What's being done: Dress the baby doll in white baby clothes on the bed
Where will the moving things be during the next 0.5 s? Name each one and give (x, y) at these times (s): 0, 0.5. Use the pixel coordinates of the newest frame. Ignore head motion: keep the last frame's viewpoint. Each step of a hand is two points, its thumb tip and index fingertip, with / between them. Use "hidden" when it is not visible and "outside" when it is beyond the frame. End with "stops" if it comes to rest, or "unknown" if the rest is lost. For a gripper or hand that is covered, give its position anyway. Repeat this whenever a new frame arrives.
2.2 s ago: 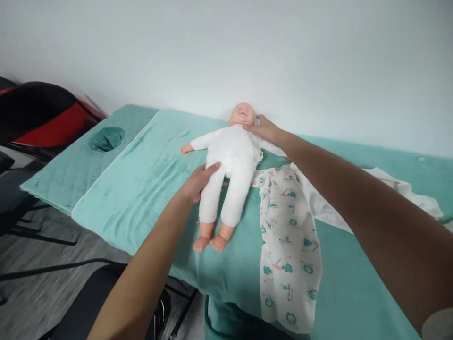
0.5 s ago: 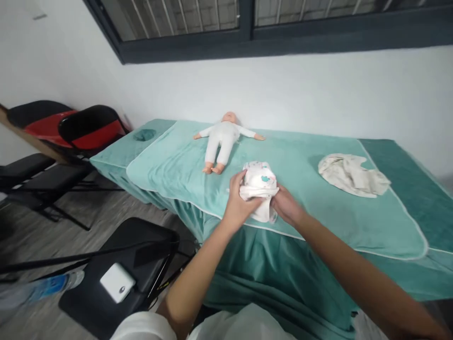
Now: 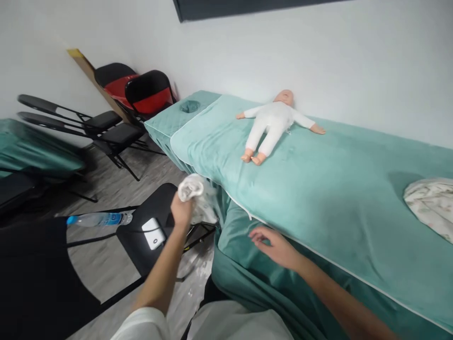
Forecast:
white baby garment with teal print: (197, 195) (165, 222)
left hand: (192, 198)/(189, 191) (182, 221)/(176, 211)
right hand: (255, 244)/(250, 241) (281, 290)/(276, 294)

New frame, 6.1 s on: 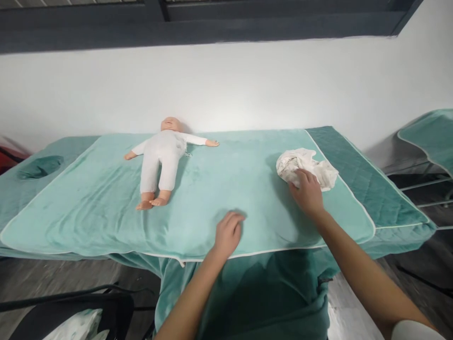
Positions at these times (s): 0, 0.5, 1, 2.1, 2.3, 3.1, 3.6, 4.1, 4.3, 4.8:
white patterned baby shirt: (301, 166) (298, 164) (268, 156) (236, 170) (236, 171) (238, 170) (238, 170) (236, 173) (234, 173) (252, 167)
cream patterned baby pants: (323, 173) (319, 172) (283, 154) (266, 168) (263, 169) (318, 173) (325, 178) stops
left hand: (234, 226)/(244, 225) (262, 175)/(262, 172) (260, 157)/(259, 154) (216, 162)/(221, 160) (215, 162)/(222, 159) (217, 162)/(224, 159) (221, 163)/(223, 163) (235, 160)/(231, 160) (217, 149)/(221, 146) (190, 161)/(197, 154)
right hand: (291, 184)/(293, 175) (287, 169)/(291, 166) (275, 153)/(277, 157) (261, 165)/(264, 157) (257, 172)/(261, 163) (316, 175)/(320, 168) (258, 161)/(259, 152) (238, 157)/(224, 150) (247, 143)/(236, 143) (302, 147)/(286, 143)

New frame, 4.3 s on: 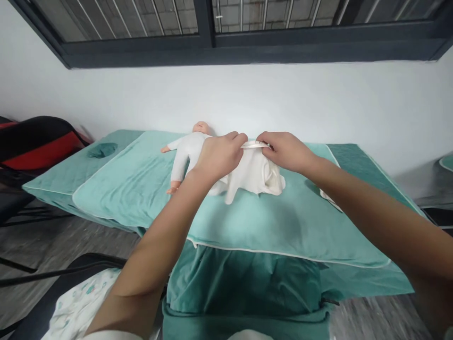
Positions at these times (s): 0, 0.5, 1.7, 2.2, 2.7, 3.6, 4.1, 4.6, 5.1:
white patterned baby shirt: (251, 172) (267, 170) (256, 178) (256, 174) (257, 175) (262, 172) stops
left hand: (240, 150)/(243, 149) (217, 158)/(222, 153) (245, 172)/(242, 163) (247, 164)/(242, 156) (247, 165)/(241, 159) (249, 175)/(245, 168) (246, 173)/(245, 169) stops
right hand: (265, 149)/(256, 147) (316, 158)/(301, 153) (264, 171)/(271, 159) (265, 163)/(272, 153) (266, 163)/(270, 157) (260, 193)/(257, 184) (304, 171)/(313, 169) (319, 166)/(316, 161) (301, 170)/(299, 166)

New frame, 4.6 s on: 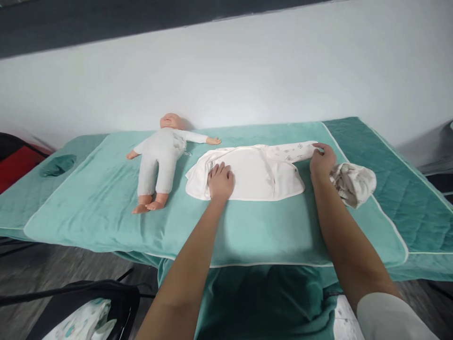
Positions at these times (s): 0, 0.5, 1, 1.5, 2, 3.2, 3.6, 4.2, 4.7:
baby doll: (162, 149) (162, 149) (162, 149) (162, 149) (162, 149) (243, 160) (246, 163) (253, 163) (257, 161)
white patterned baby shirt: (251, 173) (250, 173) (240, 173) (240, 173) (240, 173) (240, 173) (240, 173) (224, 180) (226, 181)
left hand: (229, 172)/(230, 167) (229, 172)/(230, 167) (228, 173)/(230, 168) (217, 181)/(220, 171) (140, 168)/(136, 161) (233, 167)/(235, 162) unknown
right hand: (317, 153)/(313, 146) (295, 160)/(293, 154) (253, 178)/(252, 168) (250, 183)/(251, 174) (184, 148)/(186, 138) (243, 128)/(253, 123) (229, 130)/(233, 123) (211, 153)/(217, 145) (209, 160)/(219, 155)

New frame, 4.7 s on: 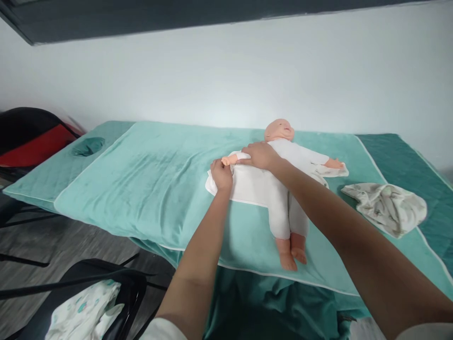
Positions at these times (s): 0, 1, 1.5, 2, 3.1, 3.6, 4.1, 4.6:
baby doll: (285, 168) (288, 169) (288, 168) (283, 166) (272, 170) (268, 169) stops
white patterned baby shirt: (249, 184) (251, 184) (252, 187) (251, 183) (264, 176) (251, 170) (248, 171) (258, 177)
left hand: (224, 163)/(229, 163) (238, 163)/(240, 164) (243, 162)/(243, 164) (241, 158)/(243, 159) (274, 144)/(277, 146) (212, 168)/(210, 155) (201, 168)/(199, 155) (271, 147)/(271, 146)
right hand: (237, 160)/(245, 157) (241, 159)/(245, 155) (248, 157)/(247, 153) (302, 152)/(311, 146) (284, 156)/(293, 145) (284, 156)/(293, 148) (296, 157)/(296, 153) (317, 156)/(315, 158)

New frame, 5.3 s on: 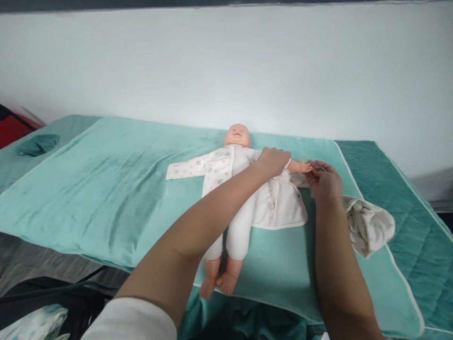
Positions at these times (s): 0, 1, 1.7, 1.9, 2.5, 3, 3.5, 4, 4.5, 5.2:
baby doll: (235, 172) (228, 172) (231, 181) stops
white patterned baby shirt: (273, 198) hidden (250, 174) (244, 172) (235, 178) (231, 176) (233, 177) (232, 181) (236, 177) (237, 177)
left hand: (278, 166)/(284, 161) (264, 160)/(267, 160) (234, 149)/(237, 148) (225, 150)/(229, 147) (220, 161)/(228, 151) (205, 213)/(205, 201) (201, 208)/(203, 209) (195, 217)/(200, 203) (195, 187)/(197, 181) (204, 177)/(207, 178)

